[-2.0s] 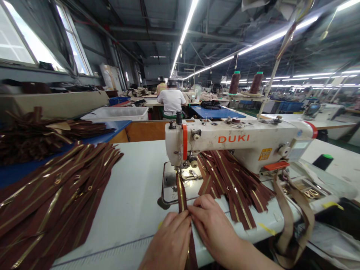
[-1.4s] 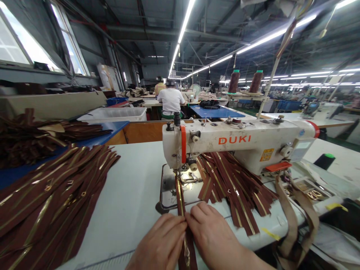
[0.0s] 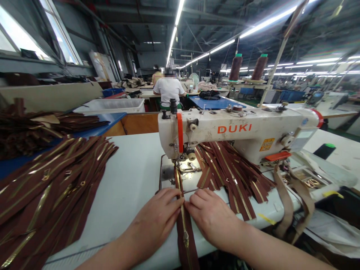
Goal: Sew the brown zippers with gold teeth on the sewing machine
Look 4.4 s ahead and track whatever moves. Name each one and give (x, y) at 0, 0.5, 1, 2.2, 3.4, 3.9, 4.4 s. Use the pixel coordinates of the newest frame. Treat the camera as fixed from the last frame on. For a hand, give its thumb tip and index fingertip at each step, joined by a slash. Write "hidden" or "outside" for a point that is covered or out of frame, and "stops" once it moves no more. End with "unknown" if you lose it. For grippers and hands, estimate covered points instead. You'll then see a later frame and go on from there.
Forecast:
brown zipper with gold teeth: (183, 218) (182, 215) (183, 206) (179, 198) hidden hidden (58, 186)
left hand: (178, 207)/(188, 205) (177, 207)/(187, 204) (177, 196)/(185, 192) (181, 187)/(182, 179) unknown
right hand: (190, 214)/(187, 211) (189, 213)/(186, 213) (188, 200)/(187, 201) (185, 182)/(182, 180) (198, 207)/(187, 192) (234, 173)/(230, 169) (233, 161)/(233, 158)

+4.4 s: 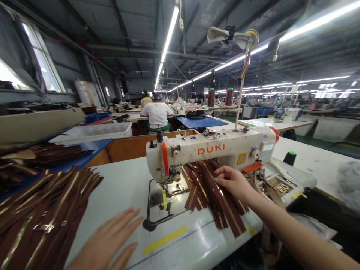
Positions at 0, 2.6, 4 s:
brown zipper with gold teeth: (218, 191) (160, 241) (162, 213)
left hand: (129, 242)/(139, 216) (158, 222)/(164, 220) (162, 214)/(167, 200)
right hand: (215, 178)/(215, 175) (169, 240)/(158, 266) (170, 216)/(166, 216)

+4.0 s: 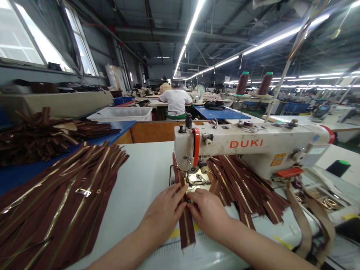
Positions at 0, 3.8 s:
brown zipper with gold teeth: (183, 200) (188, 192)
left hand: (183, 201)/(188, 187) (190, 195)/(192, 186)
right hand: (191, 205)/(187, 203) (186, 171)/(184, 169)

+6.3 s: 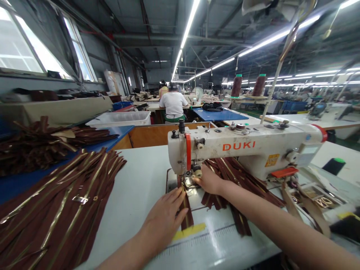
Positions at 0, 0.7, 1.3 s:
brown zipper with gold teeth: (184, 191) (186, 203) (186, 205)
left hand: (186, 210)/(186, 195) (188, 235)/(195, 226) (183, 235)/(195, 226)
right hand: (196, 180)/(192, 182) (199, 227)/(194, 234) (198, 232)/(192, 233)

